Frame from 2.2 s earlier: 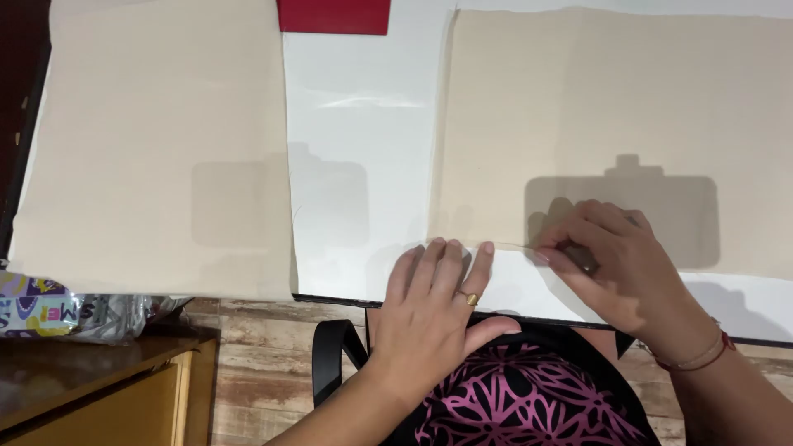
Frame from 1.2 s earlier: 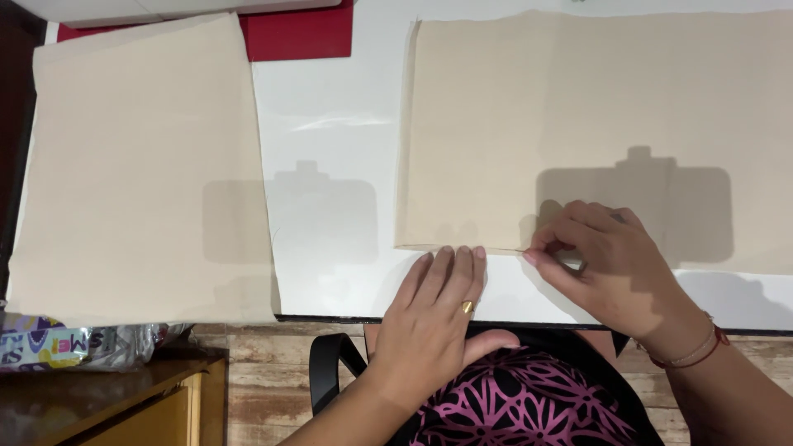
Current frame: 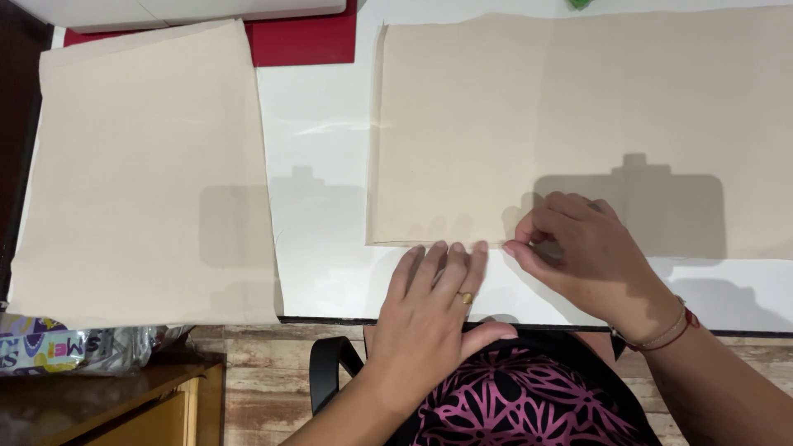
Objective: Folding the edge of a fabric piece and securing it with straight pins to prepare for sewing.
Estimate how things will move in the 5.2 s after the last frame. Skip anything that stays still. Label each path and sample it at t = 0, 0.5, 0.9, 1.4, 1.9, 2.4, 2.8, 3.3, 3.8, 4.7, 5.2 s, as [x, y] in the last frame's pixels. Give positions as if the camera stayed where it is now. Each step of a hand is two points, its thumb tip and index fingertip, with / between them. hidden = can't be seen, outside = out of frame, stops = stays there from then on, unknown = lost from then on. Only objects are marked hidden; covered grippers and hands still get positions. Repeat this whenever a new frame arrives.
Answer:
beige fabric piece with folded edge: [589, 134] [585, 133] [589, 133] [600, 133] [610, 136] [613, 140] [616, 140] [618, 141] [613, 140] stops
left hand: [519, 334]/[480, 245] [542, 347]/[489, 243] [550, 344]/[511, 245] [574, 347]/[531, 243] [598, 350]/[542, 245] [618, 349]/[568, 244] [622, 342]/[604, 243] [643, 329]/[621, 247] [654, 322]/[632, 243] [693, 341]/[686, 243] [718, 344]/[696, 242]
right hand: [513, 248]/[533, 248] [539, 249]/[543, 246] [539, 255]/[548, 253] [555, 249]/[572, 248] [586, 248]/[602, 252] [611, 252]/[621, 248] [610, 250]/[632, 251] [637, 249]/[647, 253] [668, 253]/[669, 247] [691, 251]/[713, 252] [727, 254]/[723, 243]

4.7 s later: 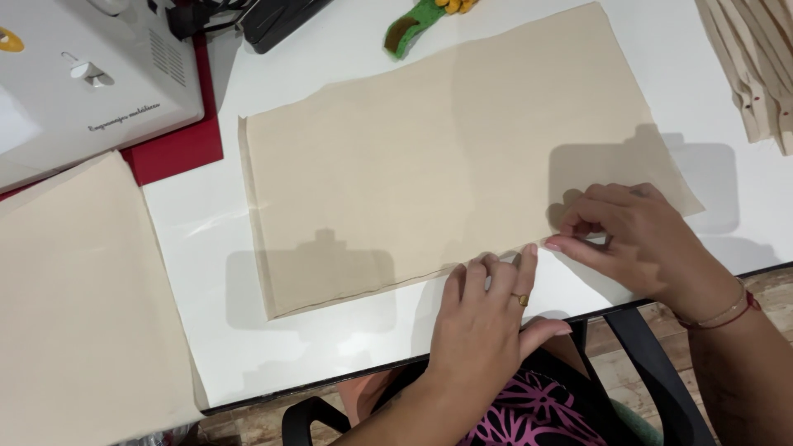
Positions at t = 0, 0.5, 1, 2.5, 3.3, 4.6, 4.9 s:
left hand: [569, 328]/[528, 243] [588, 326]/[539, 239] [610, 324]/[553, 237] [661, 318]/[609, 219] [685, 306]/[644, 212] [725, 300]/[670, 203] [722, 301]/[672, 203]
right hand: [552, 243]/[573, 238] [583, 237]/[582, 227] [590, 233]/[594, 228] [635, 224]/[636, 212] [659, 221]/[664, 201] [674, 214]/[697, 208] [697, 205]/[701, 185]

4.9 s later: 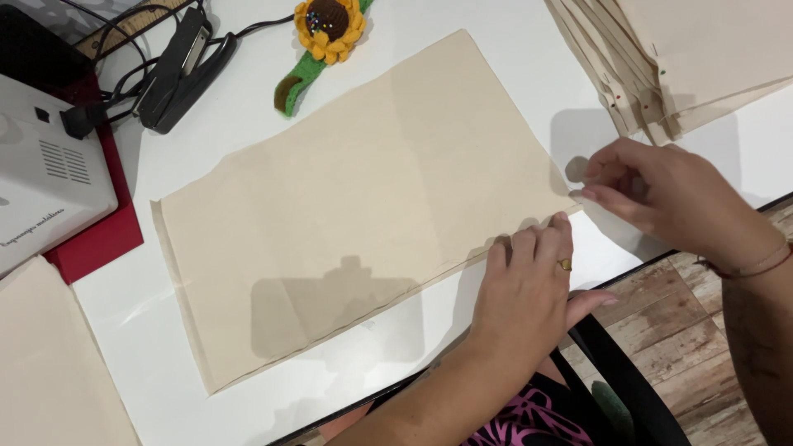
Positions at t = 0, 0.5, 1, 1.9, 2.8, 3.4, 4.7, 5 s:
beige fabric piece with folded edge: [357, 212] [358, 215] [336, 221] stops
left hand: [616, 299]/[554, 213] [614, 300]/[558, 216] outside/[665, 444] outside [219, 435]/[207, 409] [197, 410]/[203, 411] [198, 395]/[198, 394] [213, 420]/[217, 400]
right hand: [588, 204]/[591, 184] [609, 229]/[587, 211] [387, 210]/[387, 203] outside [247, 398]/[233, 396] [250, 381]/[251, 375] [237, 376]/[254, 375] [240, 374]/[254, 373]

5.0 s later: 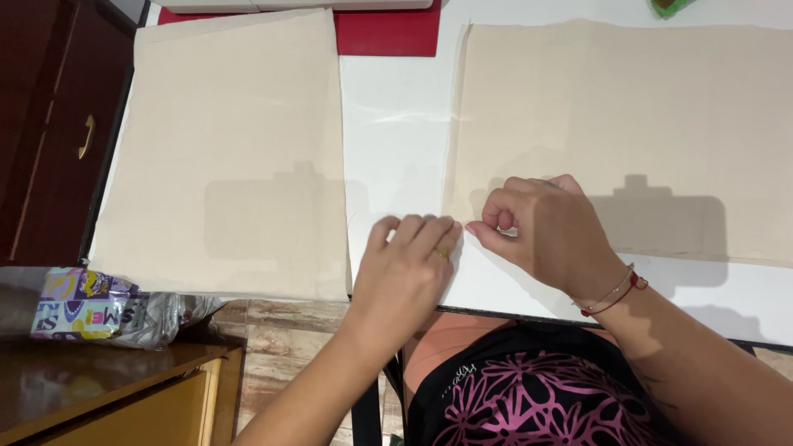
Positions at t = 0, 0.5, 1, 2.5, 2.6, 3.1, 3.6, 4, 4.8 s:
beige fabric piece with folded edge: [638, 136] [638, 134] [635, 135] [662, 149] stops
left hand: [447, 252]/[454, 236] [505, 276]/[476, 220] [523, 327]/[502, 224] [526, 342]/[522, 237] stops
right hand: [481, 227]/[496, 233] [502, 229]/[514, 229] [535, 233]/[550, 236] outside outside outside outside outside unknown

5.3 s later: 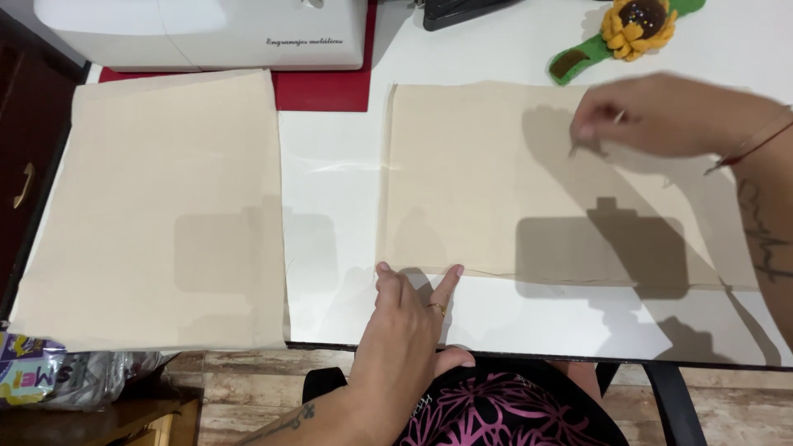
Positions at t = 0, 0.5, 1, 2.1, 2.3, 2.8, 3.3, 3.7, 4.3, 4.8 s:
beige fabric piece with folded edge: [575, 181] [574, 180] [575, 180] [576, 182] [574, 181] [572, 180] [563, 183] [554, 182] [556, 183] [544, 186]
dark-headed straight pin: hidden [547, 181] [547, 181] [547, 181] [547, 181] [522, 198] [495, 215] [474, 229] [455, 275] [434, 274]
red-headed straight pin: hidden [561, 174] [538, 163] stops
blue-headed straight pin: hidden hidden [575, 157] [557, 159] stops
left hand: [469, 365]/[458, 269] [469, 363]/[458, 266] [468, 364]/[457, 267] [472, 367]/[461, 267] [471, 365]/[460, 267] [475, 366]/[457, 266] [473, 362]/[455, 268] [482, 365]/[452, 269] [474, 358]/[453, 267] [447, 343]/[398, 272]
right hand: [590, 123]/[587, 139] [565, 161]/[576, 176] [588, 147]/[593, 160] outside/[700, 6] [641, 3]/[679, 6] [542, 181]/[547, 183] [470, 222]/[464, 219] [490, 224]/[484, 223] [474, 280]/[467, 272] [462, 270]/[449, 273]

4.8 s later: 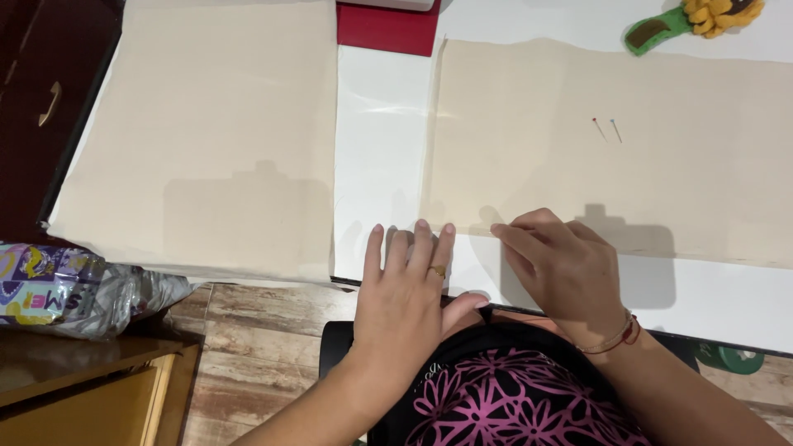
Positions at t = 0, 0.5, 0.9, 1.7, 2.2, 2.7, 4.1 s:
beige fabric piece with folded edge: [619, 149] [608, 146] [610, 146] [631, 147] stops
left hand: [490, 299]/[447, 224] [481, 295]/[439, 224] [482, 293]/[440, 226] [492, 292]/[459, 225] [491, 290]/[460, 223] [492, 289]/[464, 225] [504, 288]/[477, 224]
right hand: [511, 231]/[499, 232] [507, 236]/[494, 234] [514, 227]/[498, 237] [508, 228]/[495, 225] [521, 229]/[497, 222] [510, 225]/[490, 219] [497, 220]/[492, 226]

